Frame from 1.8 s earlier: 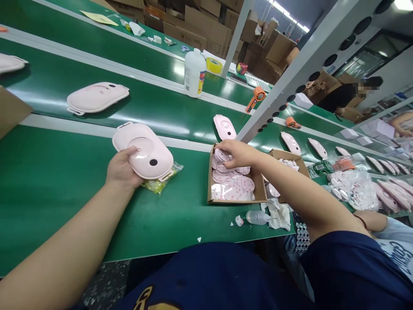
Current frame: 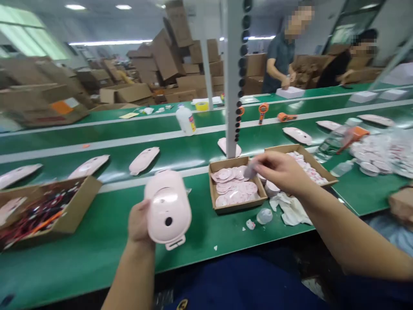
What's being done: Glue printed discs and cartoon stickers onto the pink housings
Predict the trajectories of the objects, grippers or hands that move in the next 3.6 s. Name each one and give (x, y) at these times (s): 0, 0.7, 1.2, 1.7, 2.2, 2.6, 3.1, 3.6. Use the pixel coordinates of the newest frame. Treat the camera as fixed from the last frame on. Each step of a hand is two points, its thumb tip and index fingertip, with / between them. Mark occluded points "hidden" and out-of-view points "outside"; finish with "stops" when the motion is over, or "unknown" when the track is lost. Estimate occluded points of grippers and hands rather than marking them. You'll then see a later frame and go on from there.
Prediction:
pink oval housing: (167, 208) (212, 234) (214, 232) (208, 232) (204, 222) (216, 225) (214, 227) (213, 230)
round pink printed disc: (250, 170) (217, 237) (217, 243) (215, 245) (205, 229) (220, 241) (216, 245) (215, 249)
small clear glue bottle: (265, 216) (265, 216) (265, 216) (265, 216) (266, 214) (261, 251) (262, 254) (262, 256)
left hand: (157, 194)/(164, 185) (205, 238)/(202, 200) (215, 244)/(202, 202) (210, 249)/(192, 209) (206, 229)/(193, 204) (217, 243)/(205, 204) (214, 253)/(200, 204) (214, 260)/(202, 208)
right hand: (253, 167)/(245, 170) (215, 279)/(207, 246) (228, 242)/(216, 226) (221, 244)/(226, 200) (265, 219)/(270, 208) (268, 252)/(256, 233) (265, 251)/(251, 240) (264, 254)/(249, 241)

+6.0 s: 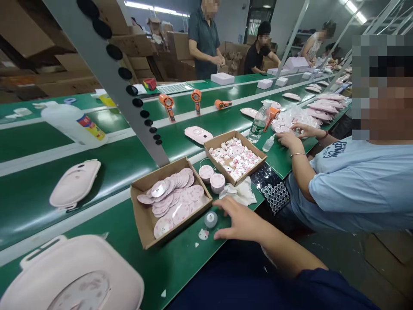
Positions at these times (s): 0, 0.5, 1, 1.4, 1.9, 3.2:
pink oval housing: hidden hidden hidden outside outside (136, 305)
small cartoon cat sticker: hidden hidden (189, 259) outside outside outside
right hand: (217, 229)/(215, 204) (231, 163)/(230, 159) (198, 235)/(187, 242) outside outside outside/(151, 248)

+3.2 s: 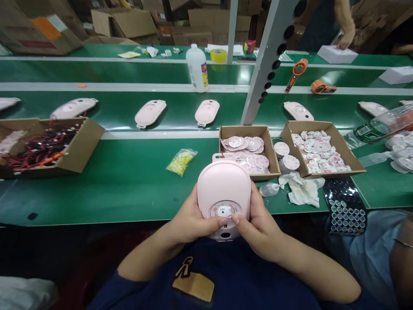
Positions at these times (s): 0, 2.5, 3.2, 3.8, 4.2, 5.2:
pink oval housing: (224, 196) (204, 107) stops
pink oval housing: (150, 113) (185, 183) (187, 175) (195, 179) (212, 183) (222, 183)
round pink printed disc: (225, 213) (203, 105) stops
round pink printed disc: hidden hidden hidden hidden (208, 181) (220, 190)
left hand: (228, 222)/(220, 177) (151, 148)/(161, 133) (168, 175)/(186, 163) (178, 178)/(187, 163) (196, 182)/(213, 166) (219, 191)/(220, 174)
right hand: (232, 216)/(243, 171) (229, 238)/(221, 195) (243, 167)/(238, 161) (243, 141)/(239, 144) (231, 187)/(211, 182) (227, 201)/(220, 189)

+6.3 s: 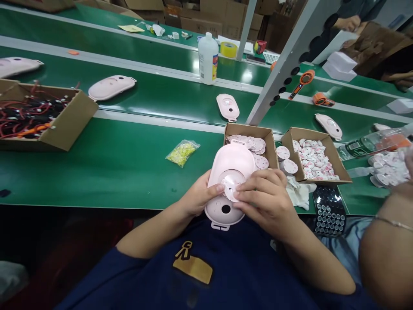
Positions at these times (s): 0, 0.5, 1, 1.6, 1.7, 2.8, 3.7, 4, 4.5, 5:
pink oval housing: (230, 184) (220, 180) (221, 179) (230, 182) (218, 181) (240, 185) (241, 187) (241, 188) (233, 184) (234, 183)
small clear glue bottle: (266, 189) (266, 189) hidden hidden hidden (286, 221) (283, 225) (284, 225) (283, 193) (275, 191)
round pink printed disc: (231, 184) (221, 183) (222, 181) (231, 186) (219, 184) (238, 201) (239, 206) (237, 206) (233, 188) (233, 194)
thin round disc with grey back: (231, 188) (305, 166) hidden hidden hidden hidden hidden hidden hidden hidden
left hand: (226, 187)/(229, 174) (220, 183)/(217, 172) (218, 176)/(224, 166) (225, 187)/(227, 170) (218, 184)/(216, 171) (232, 202)/(236, 185) (230, 210)/(241, 184) (231, 209)/(237, 185) (230, 190)/(233, 175) (230, 196)/(231, 177)
right hand: (236, 200)/(239, 200) (320, 165)/(313, 166) (244, 205)/(228, 196) (229, 223)/(225, 195) (265, 214)/(260, 200) (284, 225)/(280, 202) (285, 227)/(277, 209) (285, 227)/(280, 206) (274, 197)/(282, 186) (288, 206)/(317, 196)

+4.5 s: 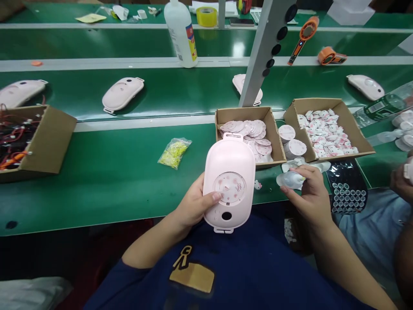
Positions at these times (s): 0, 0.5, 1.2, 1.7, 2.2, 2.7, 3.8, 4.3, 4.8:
pink oval housing: (229, 183) (230, 182) (240, 182) (240, 181) (239, 181) (239, 181) (210, 164) (209, 168) (206, 172)
small clear glue bottle: (291, 180) (282, 177) stops
round pink printed disc: (230, 189) (231, 195) (244, 200) (245, 201) (243, 198) (243, 199) (227, 179) (225, 189) (233, 186)
left hand: (224, 193)/(228, 172) (226, 199)/(226, 174) (236, 207)/(237, 185) (236, 209)/(237, 189) (234, 201)/(234, 183) (234, 204)/(235, 189) (225, 188)/(222, 170) unknown
right hand: (281, 186)/(289, 172) (298, 195)/(334, 182) (262, 192)/(264, 187) (263, 191)/(263, 194) (262, 193)/(263, 191) (258, 190)/(262, 196) (242, 196)/(238, 171) (228, 217)/(228, 172) (254, 203)/(248, 183)

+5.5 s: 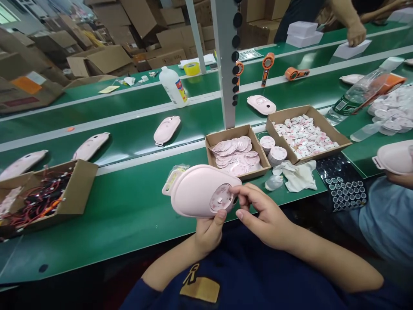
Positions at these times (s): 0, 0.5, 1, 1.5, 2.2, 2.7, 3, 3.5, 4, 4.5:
pink oval housing: (205, 190) (214, 189) (218, 192) (216, 191) (213, 193) (202, 188) (202, 185) (209, 185) (212, 191) (206, 192)
round pink printed disc: (222, 199) (230, 201) (232, 204) (231, 203) (233, 202) (312, 123) hidden hidden hidden hidden
left hand: (221, 209)/(225, 196) (227, 211)/(228, 192) (229, 214)/(226, 192) (228, 214)/(227, 192) (229, 212)/(223, 193) (204, 194)/(196, 176) (207, 192)/(196, 173) (210, 189)/(203, 175) (205, 200)/(204, 177) (198, 197)/(200, 181)
right hand: (239, 210)/(229, 192) (241, 207)/(231, 192) (239, 199)/(237, 203) (240, 200)/(234, 194) (238, 211)/(240, 215) (317, 126)/(309, 126) (290, 134)/(292, 130) (308, 133)/(301, 130) (304, 157)/(297, 152) (271, 187)/(276, 184)

